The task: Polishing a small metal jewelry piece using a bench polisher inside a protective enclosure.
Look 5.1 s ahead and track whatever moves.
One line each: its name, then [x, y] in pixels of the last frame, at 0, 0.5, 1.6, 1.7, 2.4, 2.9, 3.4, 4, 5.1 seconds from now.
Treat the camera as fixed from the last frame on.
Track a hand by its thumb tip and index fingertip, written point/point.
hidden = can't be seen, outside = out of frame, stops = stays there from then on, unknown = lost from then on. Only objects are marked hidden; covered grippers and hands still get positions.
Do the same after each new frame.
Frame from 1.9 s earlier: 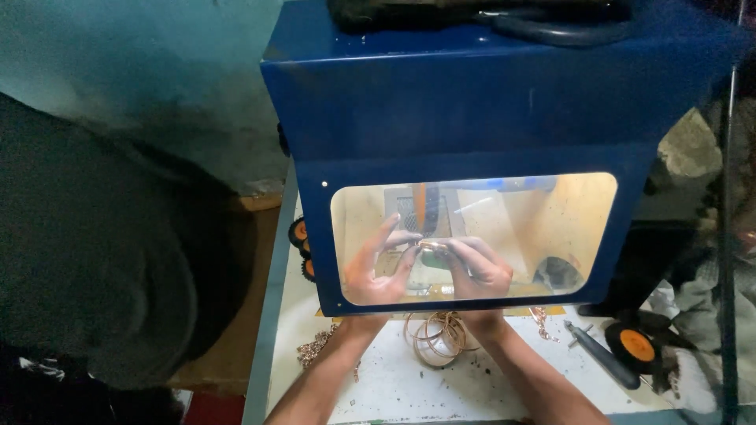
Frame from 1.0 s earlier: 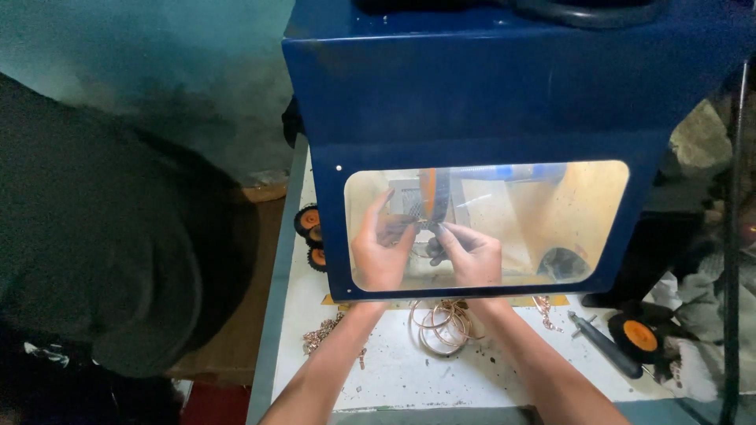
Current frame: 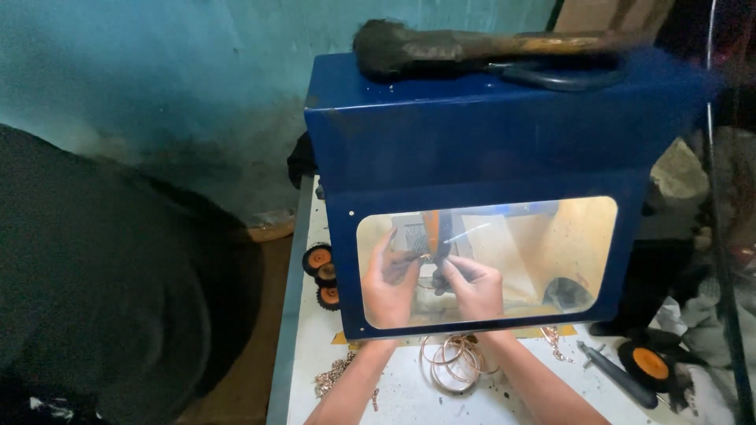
thin gold bangle: [430, 268] [442, 271] [438, 271] [438, 269] stops
left hand: [420, 261]/[393, 227] [436, 274]/[413, 241] [427, 257]/[400, 222] [428, 258]/[401, 222] [429, 261]/[407, 232] [434, 262]/[423, 242] [425, 260]/[411, 231] [431, 260]/[415, 228] [431, 257]/[416, 225]
right hand: [437, 263]/[434, 255] [445, 276]/[442, 262] [446, 260]/[443, 255] [445, 259]/[441, 256] [449, 268]/[444, 259] [456, 268]/[449, 257] [448, 261]/[446, 254] stops

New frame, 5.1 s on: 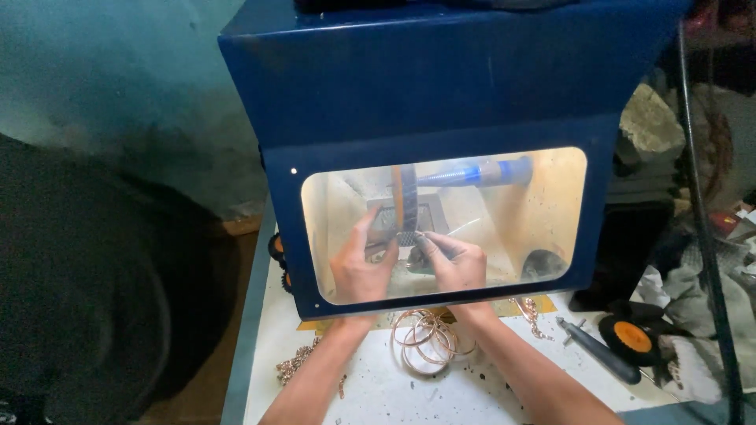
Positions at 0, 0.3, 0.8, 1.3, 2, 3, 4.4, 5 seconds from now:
left hand: [398, 236]/[379, 201] [391, 235]/[372, 197] [397, 238]/[379, 215] [398, 245]/[381, 222] [400, 246]/[382, 222] [388, 236]/[368, 203] [405, 269]/[388, 222] [389, 243]/[388, 235]
right hand: [413, 240]/[413, 232] [409, 240]/[409, 233] [418, 244]/[411, 234] [416, 250]/[414, 240] [419, 245]/[416, 236] [406, 238]/[403, 242] [400, 259]/[398, 246] [417, 250]/[412, 238]

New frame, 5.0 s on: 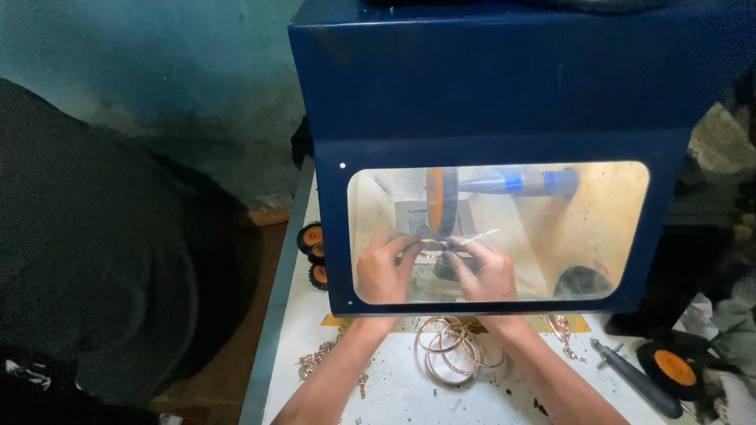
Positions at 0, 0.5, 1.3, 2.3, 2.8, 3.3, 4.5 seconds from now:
thin gold bangle: [433, 244] [434, 245] [432, 244] [444, 243] stops
left hand: [421, 244]/[419, 236] [419, 241]/[422, 235] [418, 238]/[419, 232] [431, 238]/[435, 235] [432, 243]/[436, 238] [427, 240]/[429, 236] [433, 242]/[440, 236]

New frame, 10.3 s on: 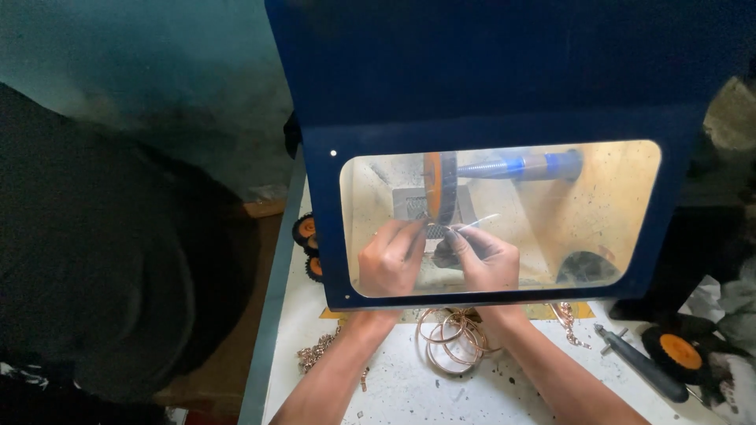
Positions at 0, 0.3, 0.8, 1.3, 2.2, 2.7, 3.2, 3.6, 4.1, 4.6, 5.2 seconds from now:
left hand: [422, 229]/[424, 222] [428, 231]/[433, 222] [432, 238]/[441, 226] [420, 231]/[420, 228] [415, 226]/[416, 220] [422, 227]/[422, 220] [422, 228]/[425, 220] [420, 232]/[417, 228] [414, 228]/[413, 224] [431, 228]/[430, 228] [427, 232]/[425, 228]
right hand: [443, 234]/[439, 228] [444, 243]/[442, 231] [452, 242]/[451, 232] [444, 233]/[441, 229] [435, 231]/[434, 225] [452, 240]/[449, 230] [452, 238]/[444, 230] [445, 235]/[442, 226] [438, 232]/[438, 224] [460, 230]/[456, 220] [449, 234]/[445, 227]

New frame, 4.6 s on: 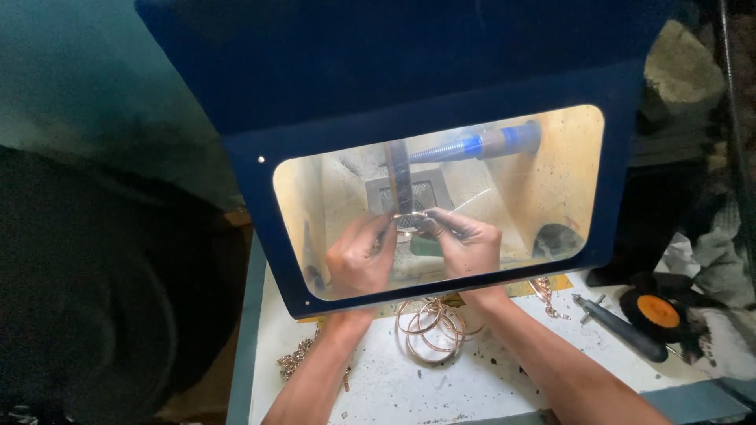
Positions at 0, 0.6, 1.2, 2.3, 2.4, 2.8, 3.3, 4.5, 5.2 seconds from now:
thin gold bangle: [412, 222] [407, 230] [396, 226] [406, 224] [406, 224] [400, 226] [394, 224] [402, 228] [405, 230]
left hand: [394, 220]/[393, 219] [393, 223]/[390, 219] [379, 219]/[379, 218] [391, 221]/[390, 216] [390, 220]/[389, 217] [383, 223]/[383, 220] [375, 213]/[376, 209] [389, 222]/[387, 217] [387, 220]/[388, 218]
right hand: [424, 218]/[419, 208] [414, 223]/[410, 216] [401, 222]/[401, 214] [419, 222]/[413, 214] [418, 220]/[413, 212] [413, 222]/[410, 216] [400, 223]/[397, 224] [405, 224]/[402, 223] [413, 220]/[408, 227]

